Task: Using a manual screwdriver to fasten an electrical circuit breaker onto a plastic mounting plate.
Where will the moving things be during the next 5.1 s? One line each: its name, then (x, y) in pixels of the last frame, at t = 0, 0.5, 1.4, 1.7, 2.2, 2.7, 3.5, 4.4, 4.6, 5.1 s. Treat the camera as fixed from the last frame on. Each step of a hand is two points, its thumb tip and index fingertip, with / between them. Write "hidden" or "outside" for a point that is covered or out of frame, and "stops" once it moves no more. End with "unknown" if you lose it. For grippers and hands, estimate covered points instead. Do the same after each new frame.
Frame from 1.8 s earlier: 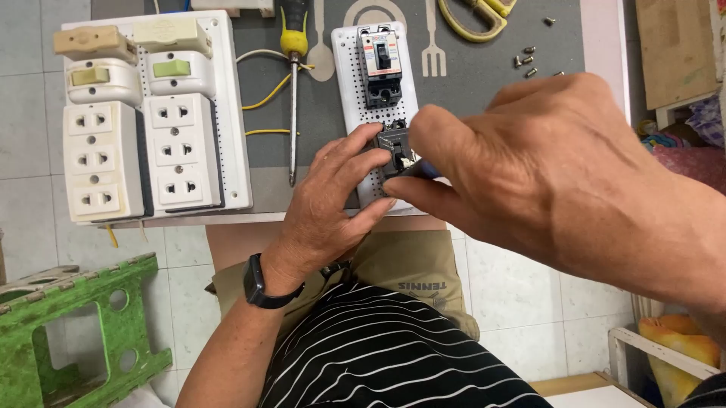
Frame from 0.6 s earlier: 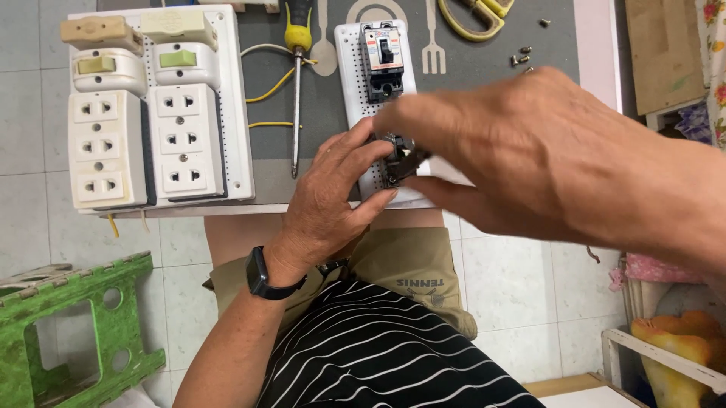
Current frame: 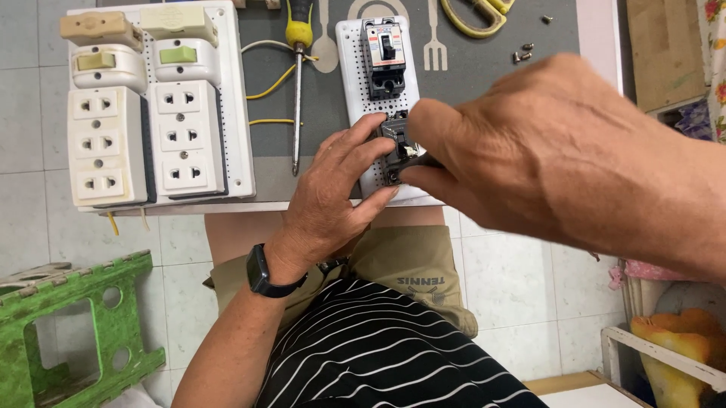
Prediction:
gray precision screwdriver with blue cap: (420, 161) (414, 169) (410, 172) (414, 170) (420, 166) (416, 165) (411, 173) (399, 174) (396, 174) (403, 169)
right hand: (409, 166)/(461, 146) (403, 193)/(441, 142) (380, 211)/(453, 151) (401, 170)/(426, 185) (391, 185)/(472, 152) (400, 171)/(461, 153) (413, 199)/(415, 159) (382, 160)/(373, 147) (421, 166)/(390, 162) (393, 178)/(461, 164)

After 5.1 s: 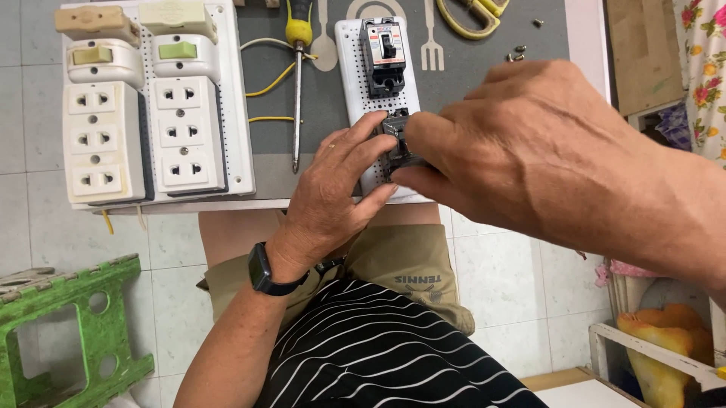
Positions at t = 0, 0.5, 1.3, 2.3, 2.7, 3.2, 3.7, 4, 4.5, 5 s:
gray precision screwdriver with blue cap: (408, 162) (406, 171) (407, 164) (422, 160) (410, 169) (409, 168) (409, 166) (410, 167) (412, 170) (522, 151)
left hand: (394, 184)/(392, 141) (396, 184)/(391, 134) (392, 186)/(391, 141) (394, 184)/(392, 141) (396, 185)/(392, 136) (395, 184)/(387, 122) (392, 183)/(385, 124) (393, 186)/(388, 126) (394, 182)/(390, 128) (387, 179)/(400, 131)
right hand: (398, 171)/(465, 156) (419, 164)/(396, 160) (391, 176)/(455, 158) (397, 161)/(476, 155) (402, 174)/(426, 158) (390, 163)/(387, 147) (430, 154)/(442, 159) (411, 159)/(430, 175) (420, 172)/(448, 168) (421, 160)/(450, 150)

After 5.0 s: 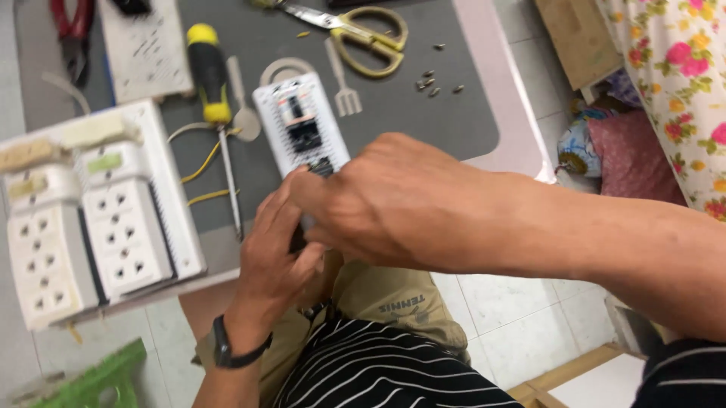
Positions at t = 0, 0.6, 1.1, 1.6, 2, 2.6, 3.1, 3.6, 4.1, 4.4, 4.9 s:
gray precision screwdriver with blue cap: (405, 190) (516, 142) (558, 91) (538, 92) (533, 95) (532, 106) (477, 173) (426, 190) (424, 196) (423, 203) (419, 208)
small metal screw: (458, 88) (458, 88) (458, 88) (458, 88) (457, 96) (455, 104) (395, 196) (360, 213) (358, 210) stops
left hand: (315, 232)/(313, 187) (343, 225)/(321, 181) (350, 223)/(317, 168) (353, 223)/(319, 164) (351, 222)/(309, 164) (349, 219)/(307, 166) (346, 217)/(303, 167) (345, 219)/(305, 169) (344, 218)/(306, 169) (336, 213)/(323, 186) (336, 214)/(314, 183)
right hand: (313, 223)/(336, 208) (519, 137)/(524, 137) (580, 78)/(576, 91) (553, 79)/(549, 92) (548, 82)/(546, 93) (545, 90)/(548, 103) (498, 144)/(497, 163) (437, 167)/(440, 179) (427, 180)/(436, 187) (415, 201)/(430, 203) (409, 197)/(427, 204)

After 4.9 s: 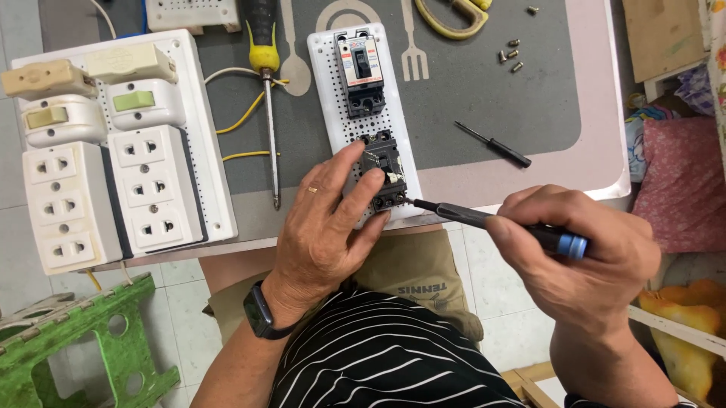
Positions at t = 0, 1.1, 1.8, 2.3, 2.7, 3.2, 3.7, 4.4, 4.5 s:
gray precision screwdriver with blue cap: (497, 223) (452, 191) (441, 193) (422, 211) (423, 209) (419, 211) (414, 216) (413, 205) (408, 216)
right hand: (487, 208)/(509, 221) (434, 202)/(432, 202) (410, 211)/(455, 182) (394, 236)/(468, 206) (395, 241)/(472, 199) (415, 213)/(473, 208) (387, 223)/(484, 209) (385, 206)/(458, 189) (412, 223)/(420, 199)

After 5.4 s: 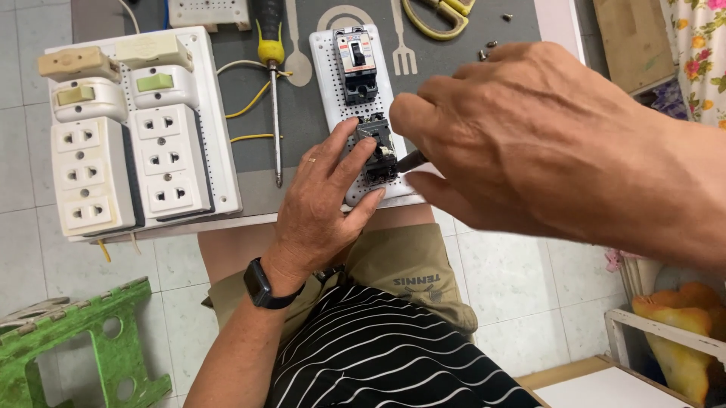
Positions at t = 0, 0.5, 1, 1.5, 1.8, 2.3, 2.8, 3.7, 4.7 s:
right hand: (406, 176)/(448, 136) (391, 171)/(468, 158) (424, 151)/(460, 159) (386, 171)/(459, 148) (395, 178)/(438, 144) (400, 157)/(474, 139) (400, 164)/(472, 139) (423, 157)/(443, 138) (389, 176)/(463, 144)

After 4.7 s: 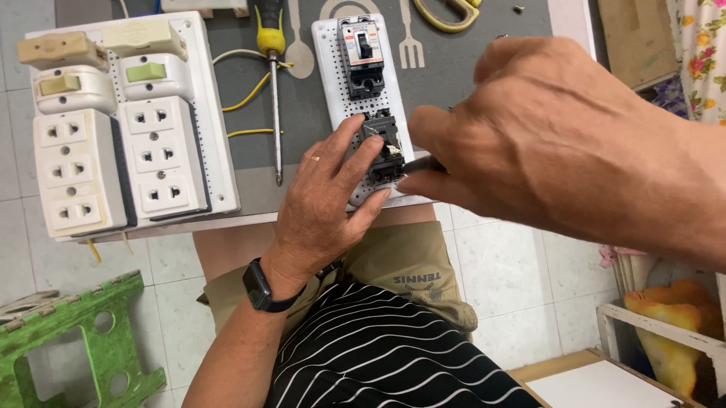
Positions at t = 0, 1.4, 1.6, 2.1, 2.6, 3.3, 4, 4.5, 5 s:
gray precision screwdriver with blue cap: (423, 163) (424, 167) (422, 165) hidden hidden hidden (414, 194) (640, 78) (612, 71)
left hand: (386, 188)/(377, 140) (386, 188)/(375, 140) (387, 189)/(376, 142) (385, 189)/(374, 140) (387, 187)/(382, 138) (386, 185)/(380, 137) (383, 168)/(386, 136) (400, 180)/(394, 136) (400, 180)/(394, 133)
right hand: (397, 179)/(478, 147) (436, 168)/(459, 162) (406, 175)/(479, 152) (421, 157)/(434, 177) (431, 154)/(417, 158) (426, 158)/(437, 162) (417, 176)/(443, 189) (655, 78)/(659, 83) (636, 71)/(626, 77)

